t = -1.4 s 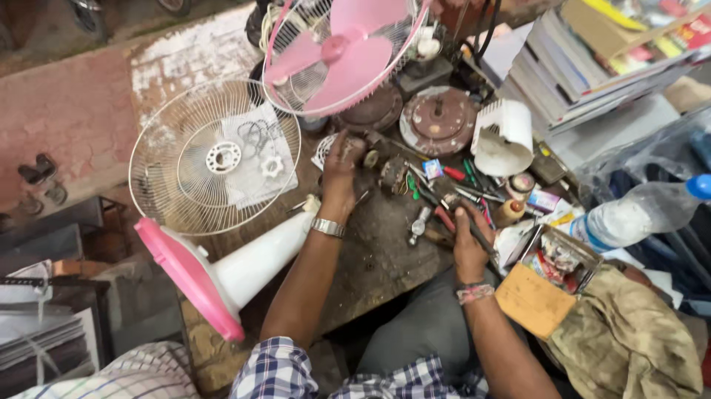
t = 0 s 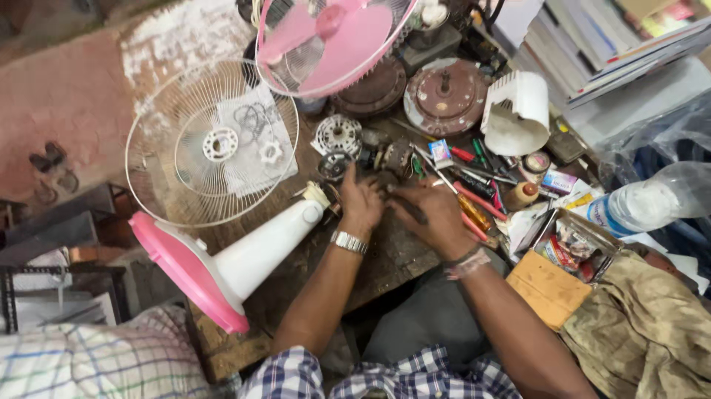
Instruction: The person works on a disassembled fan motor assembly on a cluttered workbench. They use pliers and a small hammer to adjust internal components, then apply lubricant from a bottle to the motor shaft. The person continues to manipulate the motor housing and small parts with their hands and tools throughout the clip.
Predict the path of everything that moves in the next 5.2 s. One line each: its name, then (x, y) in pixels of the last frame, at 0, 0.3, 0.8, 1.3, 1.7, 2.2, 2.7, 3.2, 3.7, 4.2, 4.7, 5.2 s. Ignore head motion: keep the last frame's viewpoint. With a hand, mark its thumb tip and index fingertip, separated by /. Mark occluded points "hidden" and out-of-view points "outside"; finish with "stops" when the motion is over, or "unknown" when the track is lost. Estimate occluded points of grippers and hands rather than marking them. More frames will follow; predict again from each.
dark-handled brush: (402, 202) (395, 198) (414, 212) (472, 203) (404, 255) (489, 211) (496, 208) (498, 216) (475, 161) stops
motor rotor with shaft: hidden hidden hidden (343, 207) (343, 207) (343, 207) (343, 207) (343, 207) (343, 207) (343, 207) (354, 215) (362, 216)
left hand: (350, 162)/(382, 167) (357, 162)/(379, 166) (368, 154)/(363, 149) (378, 263)/(375, 238) (377, 244)/(376, 234) (442, 219)/(443, 205) (424, 212)/(426, 199) (417, 239)/(414, 224) (388, 240)/(384, 235) (332, 214)/(319, 200) (360, 224)/(348, 211) (370, 223)/(360, 207)
right hand: (397, 199)/(394, 185) (395, 201)/(392, 187) (409, 215)/(411, 194) (462, 202)/(469, 189) (413, 249)/(412, 238) (484, 225)/(494, 211) (493, 222)/(501, 209) (505, 223)/(502, 214) (467, 202)/(469, 187) (520, 207)/(468, 188) (492, 206)/(461, 190) (463, 213)/(446, 199)

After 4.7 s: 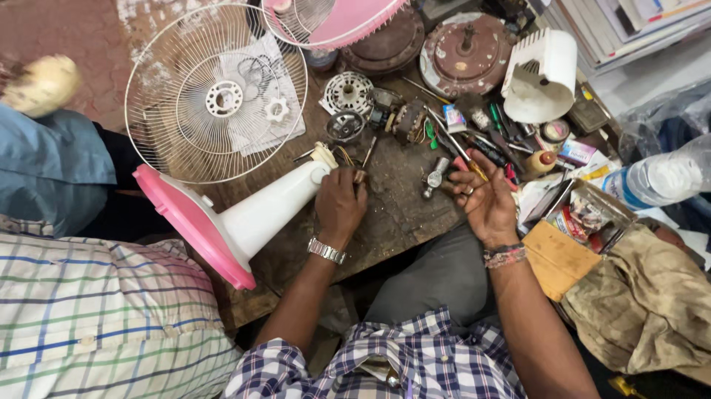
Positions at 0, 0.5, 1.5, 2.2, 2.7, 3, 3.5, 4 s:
motor rotor with shaft: (359, 176) (367, 178) (397, 185) (396, 189) (380, 189) (386, 190) (392, 185) (396, 179)
hinged metal tin box: (578, 229) (578, 229) (578, 229) (578, 229) (578, 229) (578, 229) (588, 218) (582, 212)
dirty beige rag: (642, 305) (642, 305) (642, 305) (689, 275) outside stops
left hand: (365, 186)/(353, 172) (375, 185)/(365, 168) (405, 195)/(395, 174) (407, 198)/(385, 180) (393, 194)/(377, 184) (393, 199)/(379, 181) (397, 197)/(385, 173) (416, 219)/(411, 199)
right hand: (504, 170)/(472, 153) (474, 177)/(456, 163) (569, 260)/(581, 253) outside (630, 252)/(647, 240) (546, 277)/(567, 239) (628, 227)/(651, 211) (621, 215)/(631, 205)

